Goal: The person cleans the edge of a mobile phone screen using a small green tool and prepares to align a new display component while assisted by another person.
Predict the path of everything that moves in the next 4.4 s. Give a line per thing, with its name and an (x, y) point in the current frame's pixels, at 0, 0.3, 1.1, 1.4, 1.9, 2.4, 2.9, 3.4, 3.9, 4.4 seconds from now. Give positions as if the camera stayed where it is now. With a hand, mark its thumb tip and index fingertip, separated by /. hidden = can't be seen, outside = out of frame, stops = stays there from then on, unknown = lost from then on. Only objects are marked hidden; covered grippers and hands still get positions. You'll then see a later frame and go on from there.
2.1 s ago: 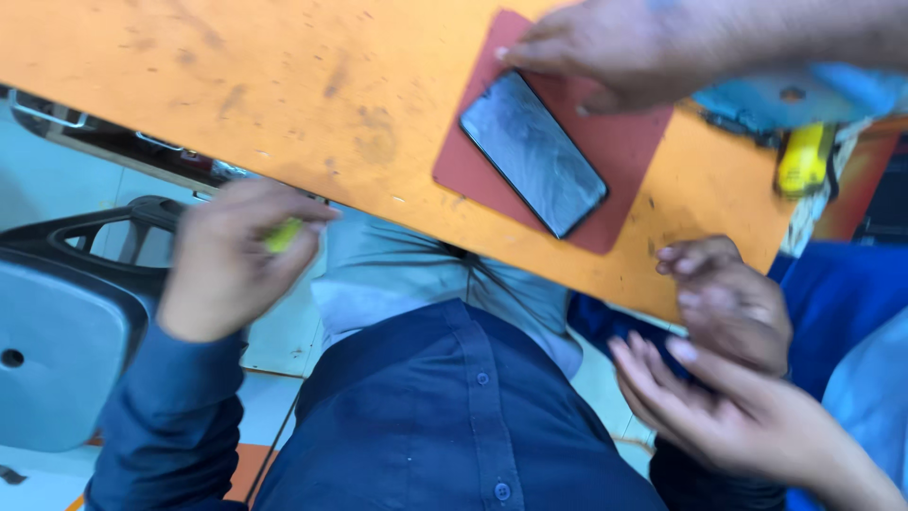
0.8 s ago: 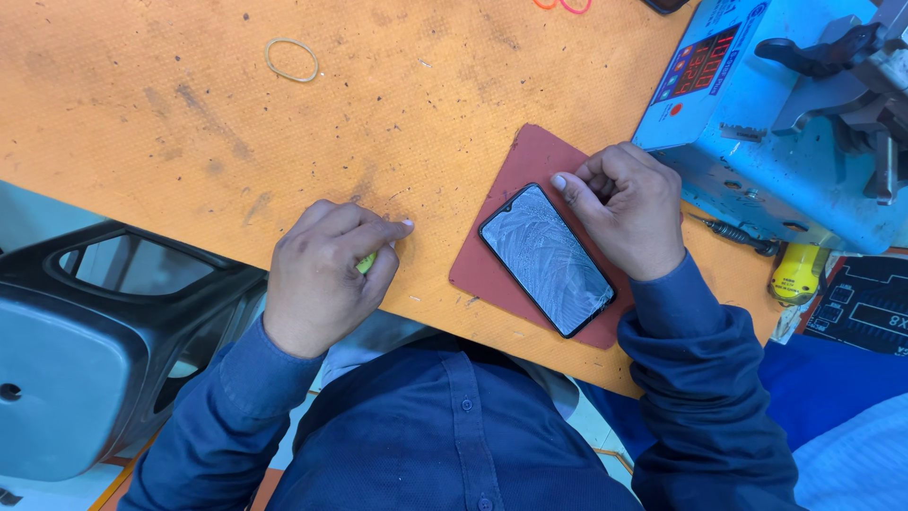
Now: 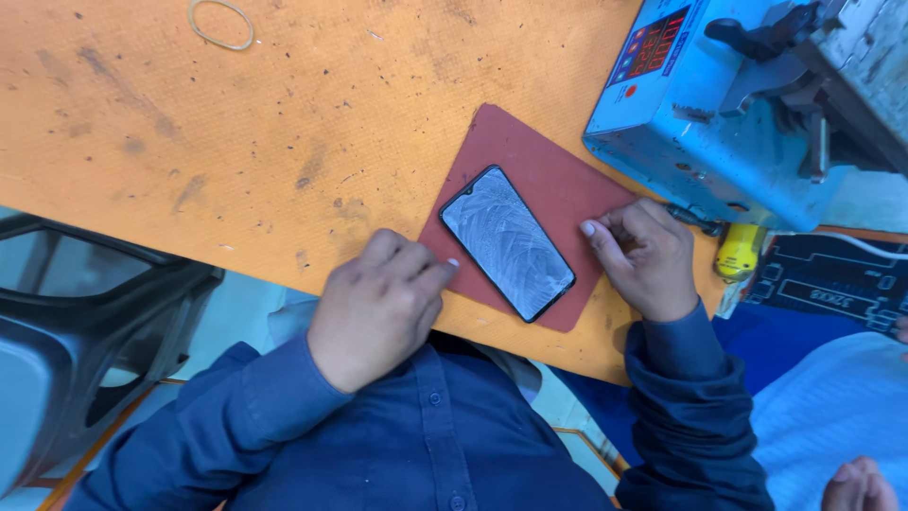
small green tool with thin wire: hidden hidden hidden hidden hidden (458, 376) (436, 444) outside hidden hidden
left hand: (434, 294)/(446, 273) (466, 356)/(479, 323) (512, 358)/(496, 351) (522, 358)/(504, 350) (533, 355)/(515, 351) (494, 391)/(483, 372) (455, 428)/(450, 420) outside unknown
right hand: (589, 224)/(604, 226) (613, 262)/(629, 265) (607, 327)/(624, 339) (588, 365)/(600, 381) (571, 409)/(582, 429) (631, 434)/(639, 436) (562, 416)/(574, 425) (523, 323)/(526, 325) (558, 332)/(562, 334) (581, 357)/(595, 355)

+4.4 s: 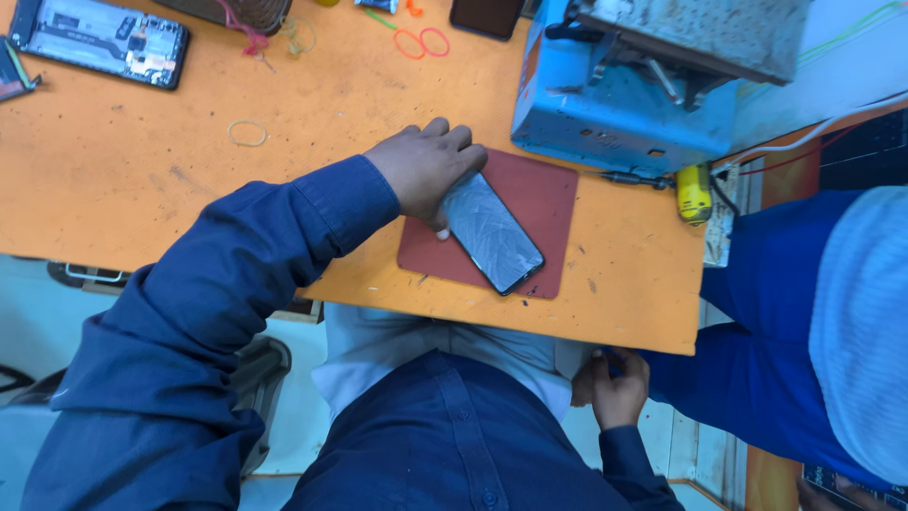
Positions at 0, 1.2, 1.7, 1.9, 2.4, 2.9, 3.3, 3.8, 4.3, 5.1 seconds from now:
clear phone glass panel: hidden hidden (315, 402) (361, 397) hidden hidden hidden hidden hidden hidden
left hand: (436, 238)/(477, 165) (450, 202)/(468, 145) (275, 373)/(278, 380) (316, 393)/(320, 392) (439, 357)/(448, 356) (500, 312)/(508, 270) (509, 302)/(510, 220) (510, 296)/(506, 215) (509, 296)/(506, 215) (501, 299)/(508, 221)
right hand: (599, 354)/(613, 350) (565, 350)/(566, 346) (558, 365)/(553, 365) (560, 379)/(555, 378) (569, 383)/(571, 384) (562, 397)/(564, 386) (537, 274)/(551, 257) (545, 261)/(547, 256) (552, 276)/(557, 270) (548, 274)/(561, 260)

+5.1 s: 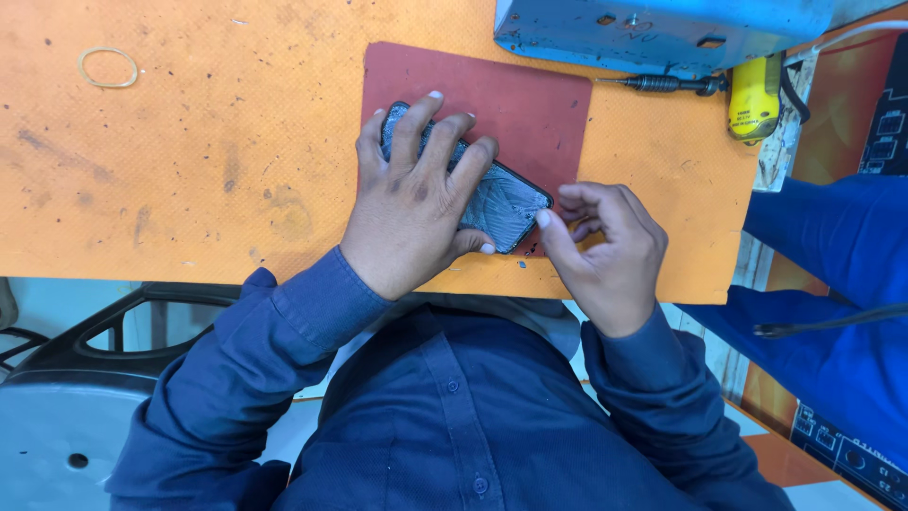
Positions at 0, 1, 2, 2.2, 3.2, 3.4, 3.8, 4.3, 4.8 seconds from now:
cracked phone display: (465, 179) (456, 184) (451, 203) (423, 236) (325, 308) (284, 299) (273, 297) (337, 288) (471, 178)
red square mat: (474, 150) (474, 150) (474, 150) (473, 146) (716, 366) (735, 232) (645, 431) (502, 166) (502, 167)
left hand: (488, 251)/(491, 145) (491, 250)/(479, 145) (478, 230)/(453, 182) (449, 251)/(413, 213) (315, 328)/(280, 283) (277, 320)/(251, 283) (257, 317)/(236, 287) (345, 298)/(311, 251) (492, 194)/(464, 132)
right hand: (550, 214)/(569, 194) (576, 199)/(578, 192) (613, 201)/(629, 155) (561, 163)/(606, 113) (713, 305)/(704, 282) (597, 303)/(566, 283) (692, 400)/(649, 346) (601, 178)/(603, 148) (832, 220)/(862, 212)

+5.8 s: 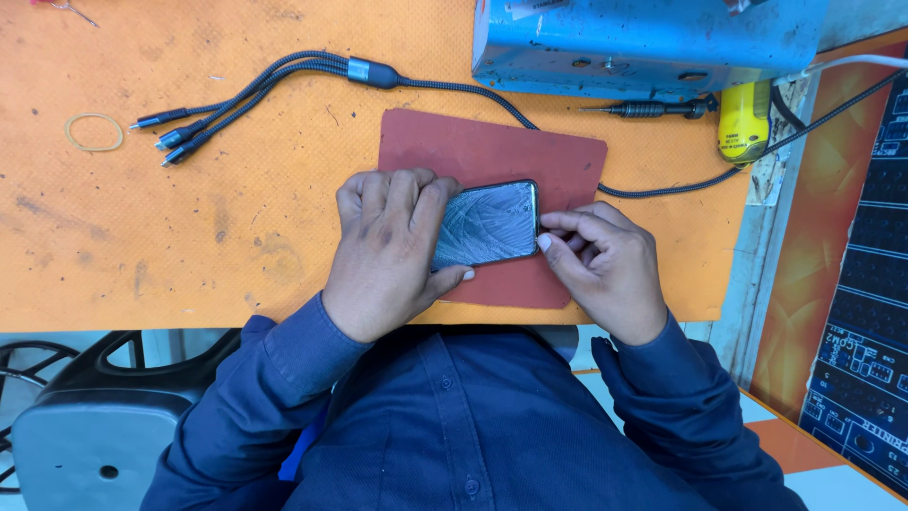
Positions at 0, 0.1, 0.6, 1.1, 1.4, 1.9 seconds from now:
cracked phone display: (461, 227) (462, 227) (461, 233) (484, 227) (471, 230) (471, 230)
red square mat: (487, 207) (487, 207) (487, 207) (496, 209) (502, 207) (454, 225)
left hand: (466, 280)/(457, 186) (466, 279)/(457, 187) (464, 282)/(455, 191) (492, 241)/(486, 165) (456, 176)/(443, 115) (385, 322)/(340, 235)
right hand: (550, 239)/(548, 216) (548, 238)/(546, 219) (562, 220)/(564, 220) (720, 214)/(731, 211) (597, 235)/(615, 193) (701, 127)/(743, 96)

